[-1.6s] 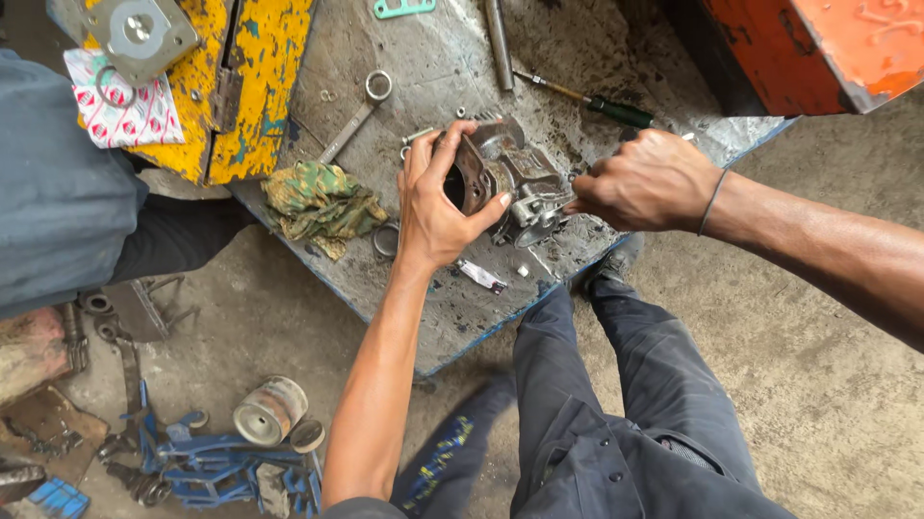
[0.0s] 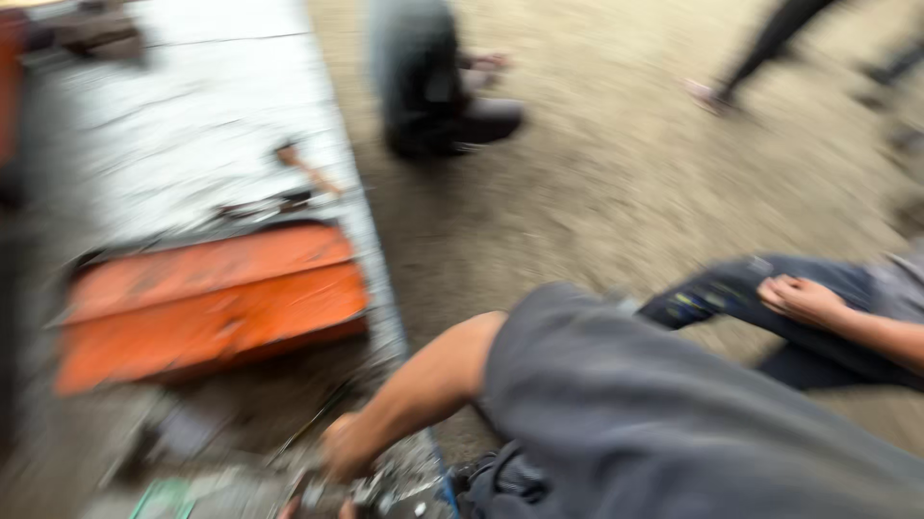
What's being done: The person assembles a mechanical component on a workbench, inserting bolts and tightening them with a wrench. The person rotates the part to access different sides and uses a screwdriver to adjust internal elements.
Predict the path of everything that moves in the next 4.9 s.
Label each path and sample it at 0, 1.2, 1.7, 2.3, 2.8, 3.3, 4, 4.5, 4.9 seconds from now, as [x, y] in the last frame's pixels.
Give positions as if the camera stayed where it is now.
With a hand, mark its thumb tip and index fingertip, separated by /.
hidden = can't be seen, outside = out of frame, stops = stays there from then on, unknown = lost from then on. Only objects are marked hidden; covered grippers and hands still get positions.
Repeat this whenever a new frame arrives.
metal compressor housing with gear: [329, 502] outside outside outside outside outside outside stops
steel combination wrench: hidden [391, 498] [377, 496] [375, 457] [356, 440] [373, 443] [350, 437] stops
left hand: [348, 474]/[290, 472] outside outside outside outside outside outside stops
right hand: [412, 459]/[408, 459] [391, 501]/[402, 465] [376, 496]/[385, 471] [382, 446]/[378, 448] [364, 448]/[362, 437] [377, 467]/[391, 453] [350, 455]/[368, 457] [345, 455]/[357, 456] [346, 453]/[358, 456]

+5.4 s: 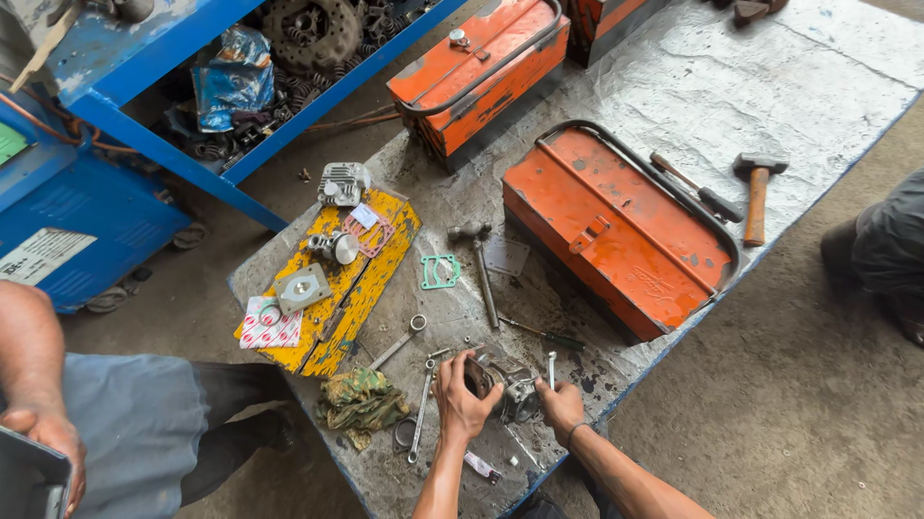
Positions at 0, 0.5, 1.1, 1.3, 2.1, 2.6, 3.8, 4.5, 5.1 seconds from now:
metal compressor housing with gear: [504, 385] [504, 377] [503, 371] [504, 365] [494, 354] [497, 364] [490, 363] [482, 363] [479, 371]
steel combination wrench: [552, 375] [552, 370] [579, 377] [565, 349] [553, 361] [550, 375] [557, 354] [555, 358] [540, 386]
left hand: [498, 389]/[467, 354] [502, 377]/[474, 344] [498, 373]/[475, 337] [498, 372]/[475, 335] [485, 369]/[462, 338] [480, 367]/[459, 339] [486, 378]/[461, 346] [474, 381]/[451, 357] [468, 389]/[446, 364]
right hand: [538, 384]/[540, 396] [540, 378]/[542, 389] [578, 385]/[576, 381] [558, 371]/[559, 364] [551, 365]/[563, 362] [549, 381]/[557, 385] [538, 383]/[563, 364] [529, 375]/[554, 368] [535, 388]/[556, 387]

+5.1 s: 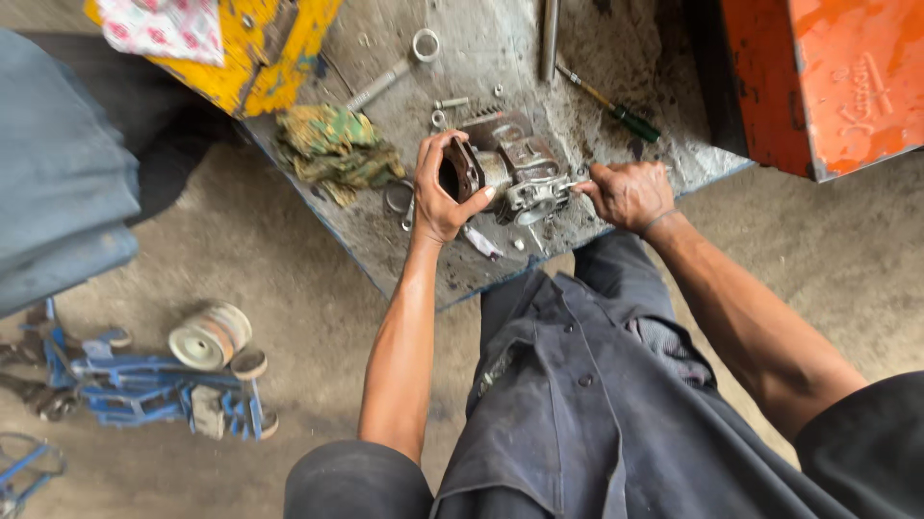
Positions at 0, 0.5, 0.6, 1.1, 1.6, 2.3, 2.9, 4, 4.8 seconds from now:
metal compressor housing with gear: [508, 166] [516, 155] [515, 159] [542, 141] [540, 161] [531, 157] [530, 156] [530, 159] [542, 164]
steel combination wrench: [586, 183] [609, 141] [606, 144] [591, 208] [567, 246] [620, 196] [575, 234] [592, 200] [581, 221]
left hand: [487, 191]/[460, 141] [486, 132]/[460, 80] [481, 141]/[455, 96] [492, 123]/[458, 88] [496, 140]/[457, 98] [481, 144]/[450, 109] [478, 147]/[447, 114] [481, 149]/[450, 116] [495, 152]/[459, 115]
right hand: [578, 187]/[607, 189] [596, 143]/[602, 129] [590, 151]/[604, 140] [593, 211]/[582, 216] [573, 207]/[550, 218] [589, 186]/[587, 189] [577, 217]/[563, 226] [592, 202]/[583, 192] [582, 218]/[568, 226]

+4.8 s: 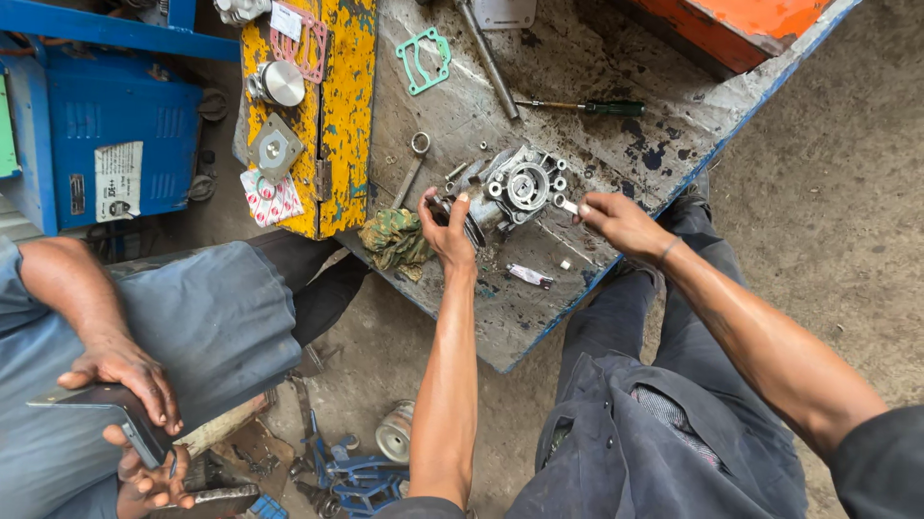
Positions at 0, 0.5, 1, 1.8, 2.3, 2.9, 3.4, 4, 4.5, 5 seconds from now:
metal compressor housing with gear: [508, 189] [515, 192] [517, 185] [519, 193] [518, 187] [516, 186] [520, 175] [514, 174] [521, 168] [520, 170]
steel combination wrench: [583, 213] [582, 208] [564, 240] [579, 226] [579, 220] [593, 221] [582, 220] [570, 240] [584, 226] [570, 190]
left hand: [462, 198]/[438, 189] [465, 200]/[441, 192] [468, 200]/[441, 196] [473, 205]/[446, 200] [475, 190]/[444, 186] [468, 187]/[445, 184] [474, 185]/[445, 179] [482, 190]/[444, 183] [491, 162]/[447, 162] [492, 166]/[448, 164]
right hand: [579, 211]/[578, 222] [573, 208]/[575, 225] [563, 217]/[559, 229] [574, 206]/[570, 223] [578, 209]/[571, 224] [579, 206]/[582, 226] [574, 206]/[574, 227] [570, 208]/[566, 223] [577, 202]/[573, 221] [559, 189]/[567, 201]

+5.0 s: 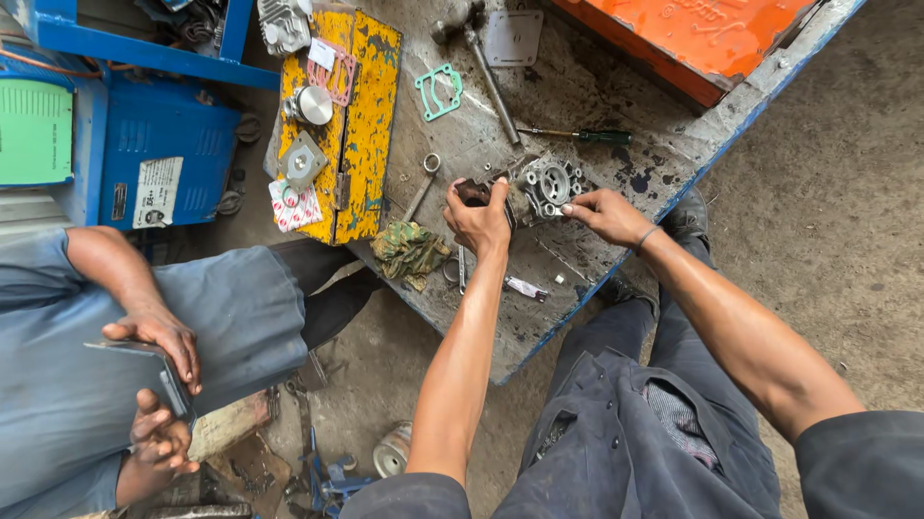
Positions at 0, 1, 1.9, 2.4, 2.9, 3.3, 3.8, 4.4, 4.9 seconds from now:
metal compressor housing with gear: [528, 190] [529, 199] [522, 198] [527, 197] [530, 194] [523, 188] [506, 188] [510, 188] [505, 212]
steel combination wrench: [575, 212] [569, 218] [543, 264] [554, 248] [559, 224] [552, 218] [534, 221] [545, 220] [625, 190]
left hand: [502, 185]/[460, 183] [506, 186]/[463, 179] [502, 199]/[457, 193] [506, 194]/[462, 189] [499, 188]/[462, 186] [507, 191]/[462, 191] [515, 185]/[468, 182] [526, 163]/[474, 157] [516, 230]/[500, 172]
right hand: [565, 210]/[572, 223] [568, 222]/[571, 237] [551, 243]/[546, 256] [557, 239]/[553, 254] [562, 231]/[571, 243] [567, 222]/[583, 230] [567, 226]/[573, 237] [564, 201]/[577, 214] [647, 181]/[666, 194]

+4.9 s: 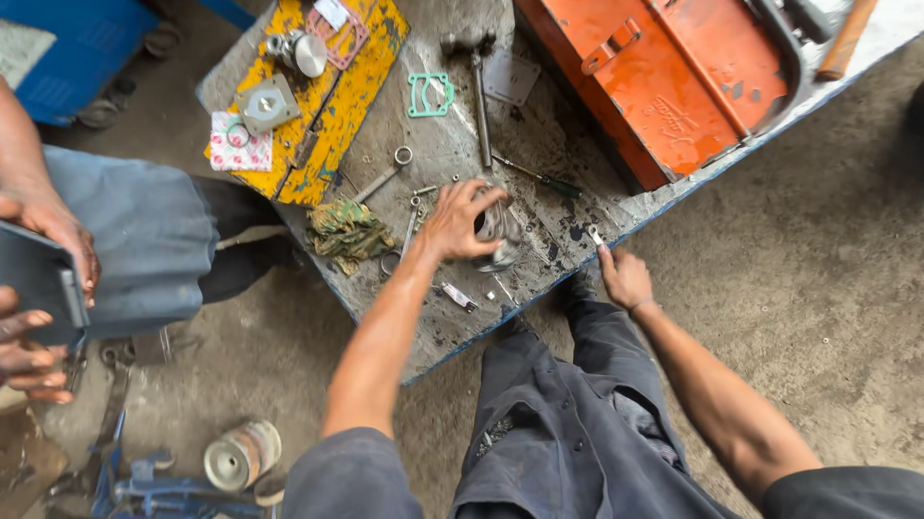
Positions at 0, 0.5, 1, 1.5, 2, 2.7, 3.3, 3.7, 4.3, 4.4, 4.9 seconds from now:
metal compressor housing with gear: [495, 231] [444, 254] [438, 260] [434, 254] [418, 251] [429, 276] [442, 247] [457, 240] stops
steel combination wrench: [601, 245] [535, 171] [484, 171] stops
green and yellow rag: [348, 232] [348, 232] [348, 232] [348, 232] [348, 232] [348, 232] [348, 232] [348, 232] [348, 232] [348, 232] [373, 204]
left hand: [498, 250]/[505, 194] [421, 324]/[466, 309] [414, 329]/[459, 313] [415, 330]/[460, 311] [412, 337]/[455, 315] [466, 318]/[509, 285] [522, 265]/[526, 248] [550, 246]/[547, 227] [574, 233]/[566, 202] [530, 222]/[528, 216] [370, 213]/[360, 207]
right hand: [602, 249]/[609, 265] [548, 196]/[551, 181] [471, 276]/[451, 240] [469, 269]/[456, 234] [462, 248]/[457, 233] [510, 248]/[520, 235] [559, 255]/[561, 255] [589, 253]/[582, 259] [649, 304]/[643, 309] [651, 302]/[645, 307] [678, 346]/[679, 346]

